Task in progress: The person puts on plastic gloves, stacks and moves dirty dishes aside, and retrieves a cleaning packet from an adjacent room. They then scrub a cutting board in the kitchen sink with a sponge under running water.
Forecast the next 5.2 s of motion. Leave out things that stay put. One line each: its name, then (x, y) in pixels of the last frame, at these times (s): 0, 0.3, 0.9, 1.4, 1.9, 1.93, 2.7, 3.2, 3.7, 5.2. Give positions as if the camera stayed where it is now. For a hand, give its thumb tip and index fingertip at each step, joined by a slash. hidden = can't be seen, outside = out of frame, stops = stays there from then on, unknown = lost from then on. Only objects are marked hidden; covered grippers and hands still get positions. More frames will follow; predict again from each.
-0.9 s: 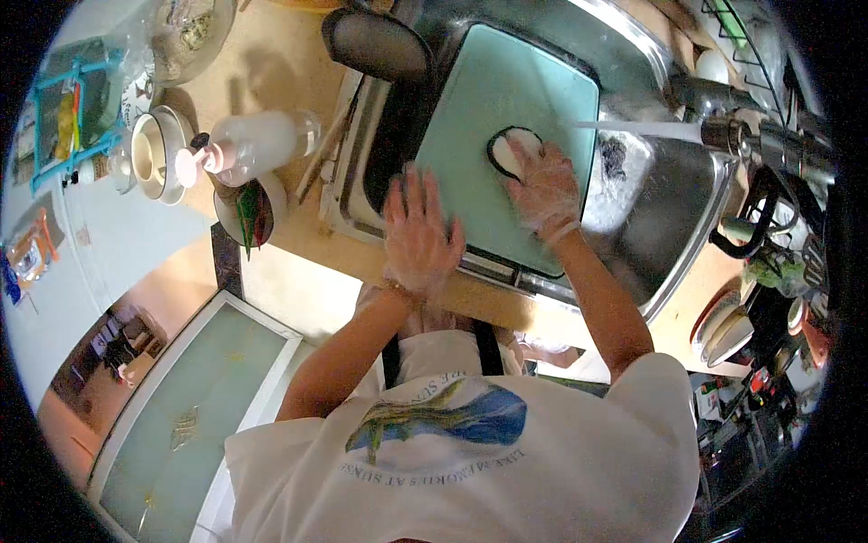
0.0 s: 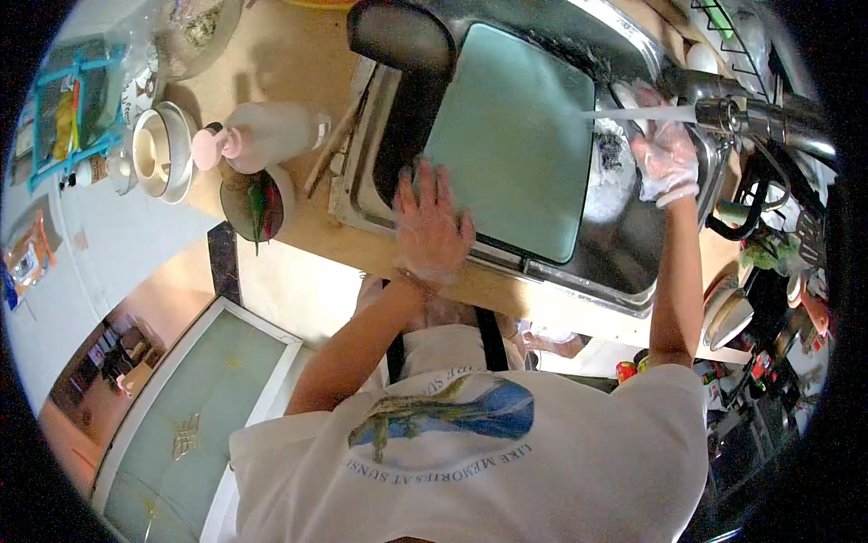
round white sponge with black edge: (629, 106) (640, 101) (661, 101) (662, 103) (476, 172) (465, 158) (461, 107) (453, 244) (543, 285) (492, 35)
right hand: (623, 131)/(632, 94) (650, 130)/(650, 95) (672, 132)/(679, 95) (658, 137)/(682, 102) (496, 199)/(487, 150) (488, 176)/(480, 132) (470, 122)/(470, 100) (454, 278)/(472, 239) (518, 286)/(549, 270) (487, 56)/(493, 39)

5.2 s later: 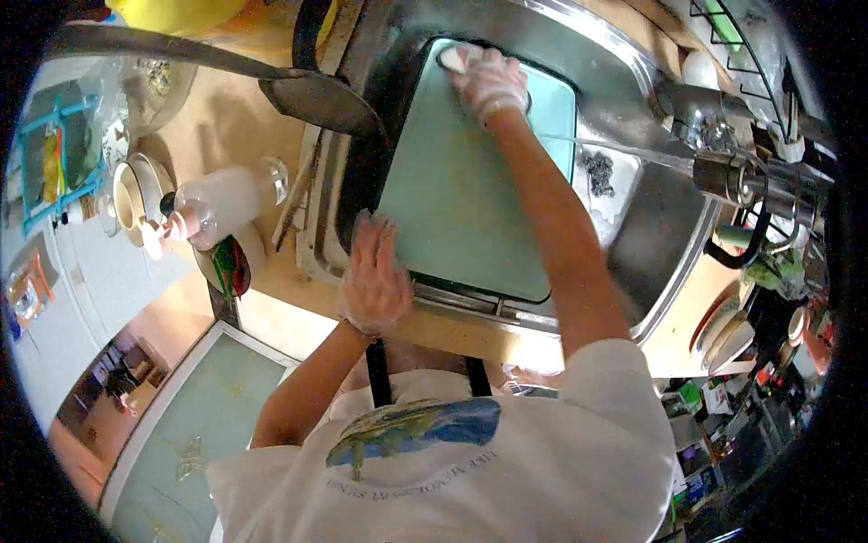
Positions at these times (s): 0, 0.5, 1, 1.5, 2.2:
round white sponge with black edge: (460, 60) (453, 88) (440, 54) (472, 92) (492, 132)
right hand: (455, 85)/(462, 64) (456, 119)/(457, 98) (437, 77)/(432, 58) (469, 120)/(478, 105) (495, 161)/(502, 127)

